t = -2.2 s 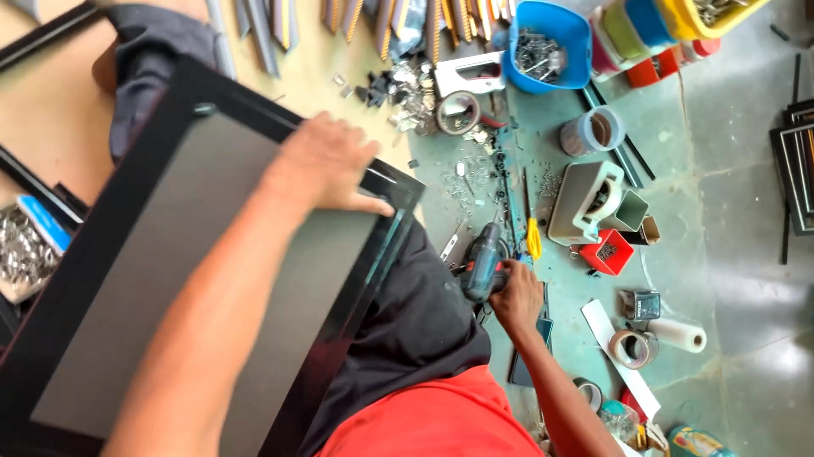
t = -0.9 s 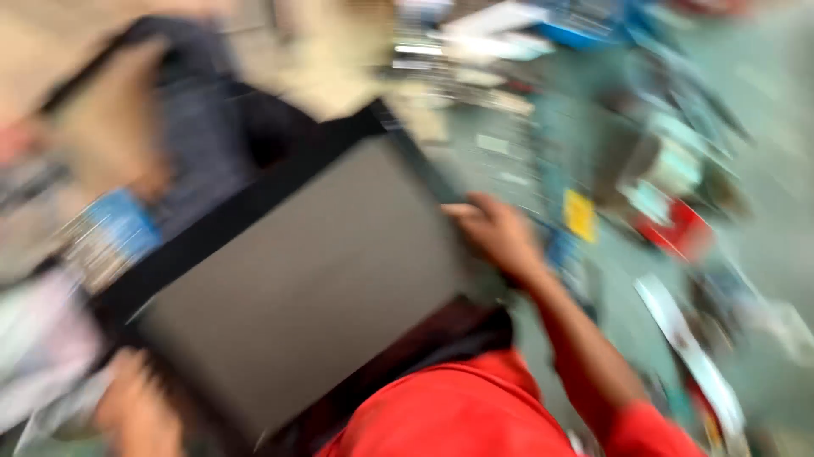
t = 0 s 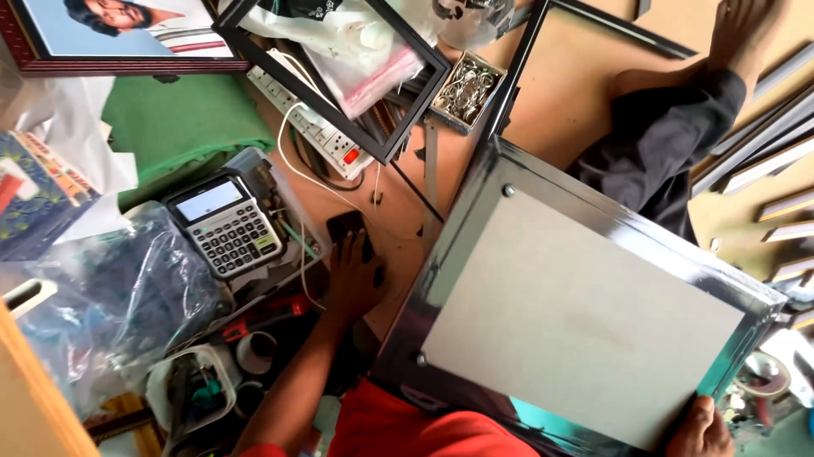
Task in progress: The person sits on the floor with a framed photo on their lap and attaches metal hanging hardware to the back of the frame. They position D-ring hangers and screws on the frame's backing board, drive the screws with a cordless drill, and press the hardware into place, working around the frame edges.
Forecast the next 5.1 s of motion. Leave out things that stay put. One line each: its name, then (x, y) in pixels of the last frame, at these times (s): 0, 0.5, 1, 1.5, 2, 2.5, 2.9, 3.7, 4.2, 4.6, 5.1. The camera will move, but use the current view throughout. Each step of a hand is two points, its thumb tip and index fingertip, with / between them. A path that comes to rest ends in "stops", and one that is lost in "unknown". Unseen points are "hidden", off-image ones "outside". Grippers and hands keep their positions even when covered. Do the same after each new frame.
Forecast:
black picture frame with grey backing board: (579, 311) (570, 318) (564, 308) (580, 324) (580, 332) (580, 328) (602, 335) (602, 335) (602, 335) (600, 330) (596, 323)
steel ruler: (431, 165) hidden hidden hidden (388, 228) (375, 232) (375, 239) (446, 303) (686, 414) (680, 403) (673, 399)
left hand: (387, 279)/(378, 262) (548, 248)/(532, 234) (449, 301)/(443, 291) (358, 225)/(363, 215) (373, 251)/(383, 230) (356, 272)/(347, 241) (336, 275)/(336, 244) (365, 270)/(372, 259) (713, 325)/(749, 296) (766, 382)/(812, 348) (761, 382)/(799, 349)
right hand: (708, 406)/(692, 397) (714, 428)/(700, 432) (719, 435)/outside (730, 446)/(738, 453) (714, 402)/(747, 405) (706, 398)/(739, 402) (705, 388)/(743, 388) (576, 339)/(559, 328) outside outside outside

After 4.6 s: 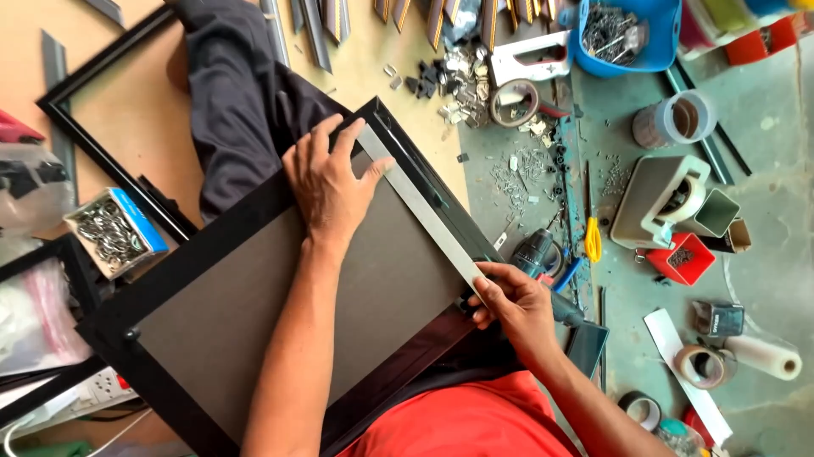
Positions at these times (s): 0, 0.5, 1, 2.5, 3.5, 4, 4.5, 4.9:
black picture frame with grey backing board: (299, 294) (305, 283) (316, 269) (282, 266) (282, 266) (282, 266) (282, 266) (281, 291)
steel ruler: (422, 209) (435, 202) (438, 192) (407, 184) (396, 169) (397, 172) (390, 139) (415, 131)
left hand: (389, 162)/(358, 121) (397, 157)/(368, 120) (415, 179)/(364, 108) (405, 178)/(345, 104) (405, 178)/(345, 104) (404, 178)/(345, 106) (411, 179)/(341, 108) (479, 295)/(462, 215)
right hand: (483, 282)/(475, 267) (495, 287)/(510, 272) (494, 273)/(504, 258) (454, 194)/(452, 191) (439, 202)/(442, 196) (438, 203)/(440, 196) (438, 182)/(442, 177) (469, 175)/(472, 171)

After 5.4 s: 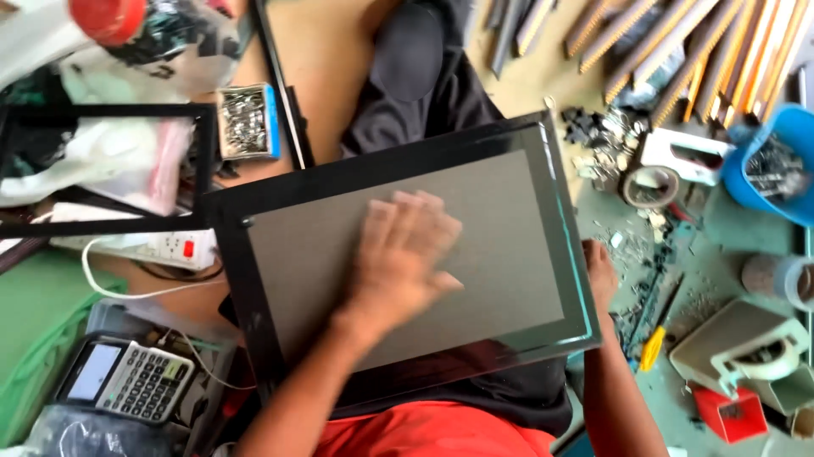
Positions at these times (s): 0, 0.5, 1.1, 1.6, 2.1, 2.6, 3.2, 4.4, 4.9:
metal ring hanger: hidden hidden hidden (513, 272) (545, 267) (520, 280) (558, 239) (558, 232) (562, 231)
left hand: (456, 284)/(453, 219) (241, 139)/(237, 117) unknown
right hand: (577, 252)/(579, 246) (562, 251)/(577, 244) (662, 247)/(660, 236) (505, 290)/(521, 264) (559, 264)/(544, 260) (531, 282)/(533, 269) (564, 239)/(570, 236) (561, 233)/(569, 235) (605, 262)/(613, 236)

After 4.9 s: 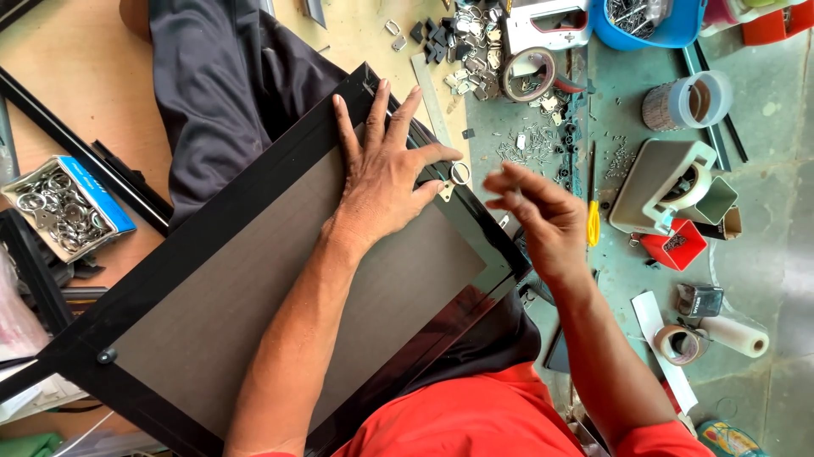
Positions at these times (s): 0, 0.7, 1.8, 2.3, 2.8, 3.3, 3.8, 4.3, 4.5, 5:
cordless drill: (546, 244) (546, 244) (546, 244) (546, 244) (586, 267) (575, 275) (584, 249) (577, 248) stops
small hammer with wooden handle: hidden hidden hidden hidden hidden hidden hidden (522, 291) (522, 291) (590, 251)
left hand: (444, 189)/(454, 159) (444, 191)/(455, 181) (454, 195)/(453, 193) (458, 205)/(459, 200) (458, 207)/(461, 202) (460, 205)/(462, 200) (457, 207)/(456, 202) (455, 209)/(454, 207) (451, 208)/(451, 207) (447, 209)/(446, 204)
right hand: (507, 198)/(505, 166) (460, 199)/(460, 180) (513, 181)/(513, 160) (489, 255)/(488, 246) (522, 259)/(535, 252) (552, 305)/(592, 277) (563, 287)/(590, 265) (522, 302)/(540, 288) (518, 299)/(539, 290) (570, 269)/(555, 240)

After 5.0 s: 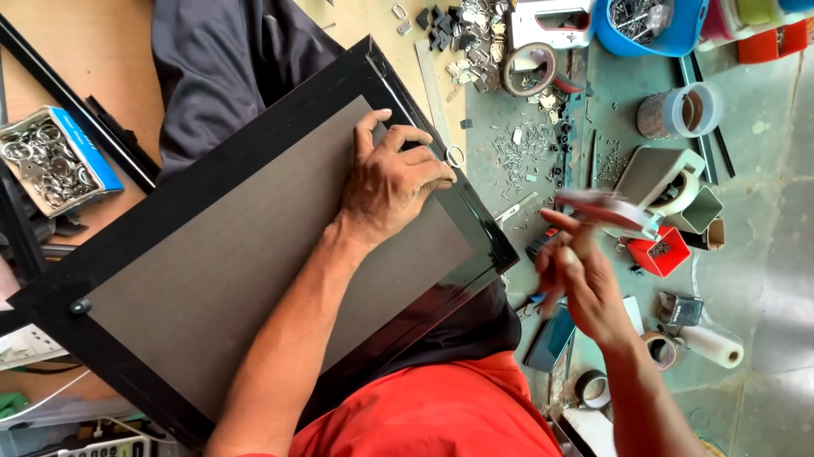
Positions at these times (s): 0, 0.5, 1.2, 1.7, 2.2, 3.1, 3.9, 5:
small hammer with wooden handle: (588, 228) (613, 229) (495, 201) (517, 270) (519, 288) stops
left hand: (448, 182)/(448, 176) (449, 180)/(450, 179) (443, 171)/(447, 177) (443, 169)/(448, 161) (434, 174)/(455, 172) (429, 180)/(453, 171) (440, 175)/(459, 165) (432, 176)/(447, 167)
right hand: (565, 250)/(551, 221) (603, 245)/(597, 229) (538, 249)/(529, 217) (518, 267)/(527, 250) (485, 200)/(488, 179) (525, 183)/(525, 177) (614, 153)/(617, 149) (443, 192)/(440, 181)

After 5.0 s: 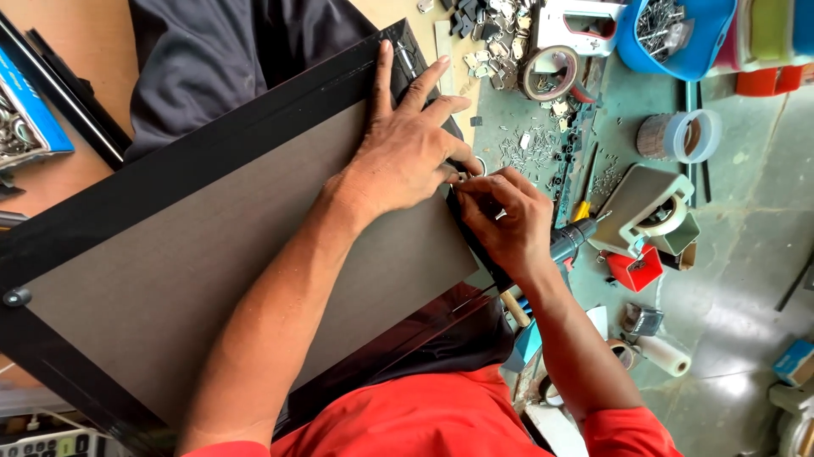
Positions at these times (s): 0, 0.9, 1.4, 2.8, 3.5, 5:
cordless drill: (567, 241) (567, 241) (567, 241) (567, 241) (570, 247) (544, 206)
left hand: (454, 178)/(472, 172) (452, 176)/(472, 172) (453, 178)/(476, 173) (459, 173)/(475, 169) (457, 178)/(473, 171) (452, 151)/(460, 171)
right hand: (464, 197)/(464, 186) (525, 229)/(525, 218) (508, 261)/(512, 240) (497, 292)/(508, 269) (562, 265)/(592, 244) (580, 254)/(570, 199)

